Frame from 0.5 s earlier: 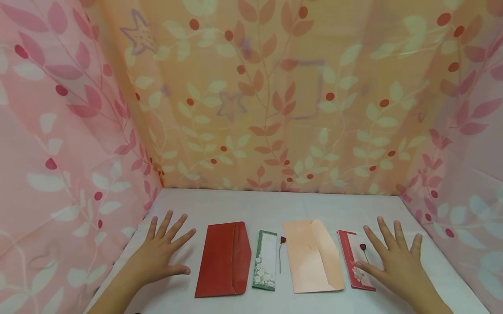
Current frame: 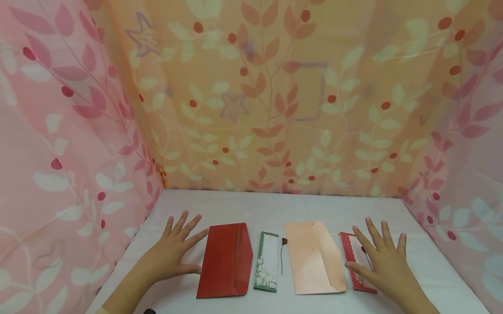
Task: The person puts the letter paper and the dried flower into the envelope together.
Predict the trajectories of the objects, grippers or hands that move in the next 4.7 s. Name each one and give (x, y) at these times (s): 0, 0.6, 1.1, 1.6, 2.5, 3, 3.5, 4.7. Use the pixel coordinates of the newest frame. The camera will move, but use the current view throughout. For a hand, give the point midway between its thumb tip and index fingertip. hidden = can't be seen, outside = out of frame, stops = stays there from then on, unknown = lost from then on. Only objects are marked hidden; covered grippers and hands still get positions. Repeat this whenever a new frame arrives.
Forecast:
right hand: (351, 248) (335, 250) (318, 252) (299, 252) (259, 260) (247, 263) (243, 268) (243, 272)

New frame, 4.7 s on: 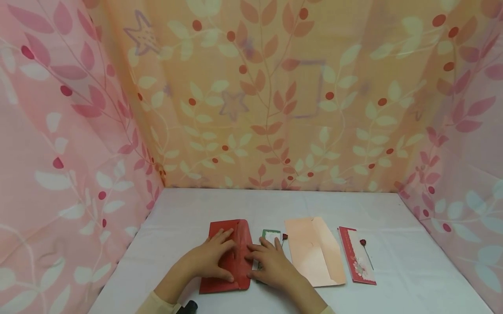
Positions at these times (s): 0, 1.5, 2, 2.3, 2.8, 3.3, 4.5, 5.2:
right hand: (244, 268) (261, 252) (271, 262) (272, 265) (272, 273) (272, 271) (269, 262) (269, 262)

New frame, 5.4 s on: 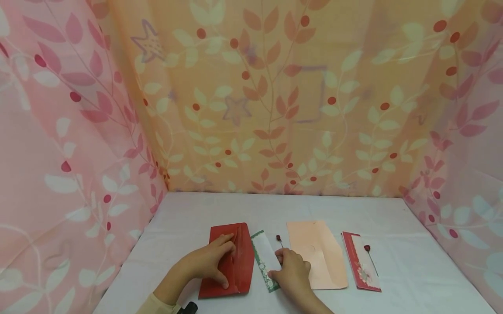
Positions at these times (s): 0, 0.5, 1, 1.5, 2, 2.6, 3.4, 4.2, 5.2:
green-bordered floral letter paper: (266, 261) (265, 261) (266, 264) (270, 253) (271, 248) (269, 245) (263, 244) (250, 249) (243, 254)
right hand: (271, 267) (270, 266) (270, 268) (275, 259) (276, 256) (275, 254) (269, 253) (255, 256) (249, 251)

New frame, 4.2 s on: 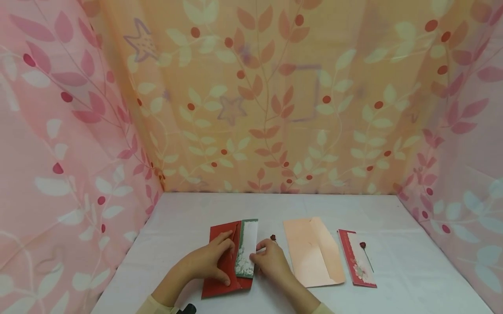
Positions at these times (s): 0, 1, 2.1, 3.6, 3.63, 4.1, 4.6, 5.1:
green-bordered floral letter paper: (247, 249) (240, 253) (240, 255) (237, 260) stops
right hand: (252, 255) (246, 250) (241, 256) (246, 271) (247, 271) (255, 262) (270, 246) (278, 245)

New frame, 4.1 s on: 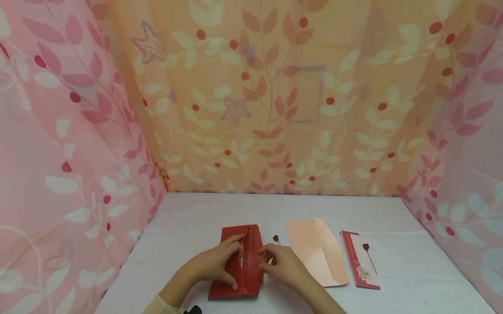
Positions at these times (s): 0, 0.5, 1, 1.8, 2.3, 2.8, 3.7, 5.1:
dried red rose: (279, 244) (279, 244) (279, 244) (279, 250) (280, 246) (277, 242) (263, 245) (242, 253)
right hand: (258, 262) (273, 246) (281, 245) (280, 251) (279, 250) (275, 246) (259, 251) (241, 259)

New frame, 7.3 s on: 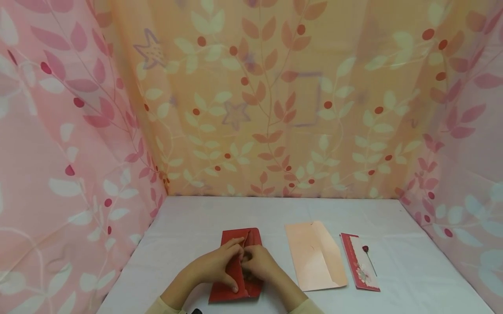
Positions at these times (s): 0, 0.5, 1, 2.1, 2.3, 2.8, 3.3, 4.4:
left hand: (239, 277) (239, 277) (240, 276) (244, 280) (245, 280) (245, 275) (255, 267) (306, 270)
right hand: (237, 266) (241, 263) (254, 260) (275, 262) (278, 264) (291, 263) (306, 262) (331, 258)

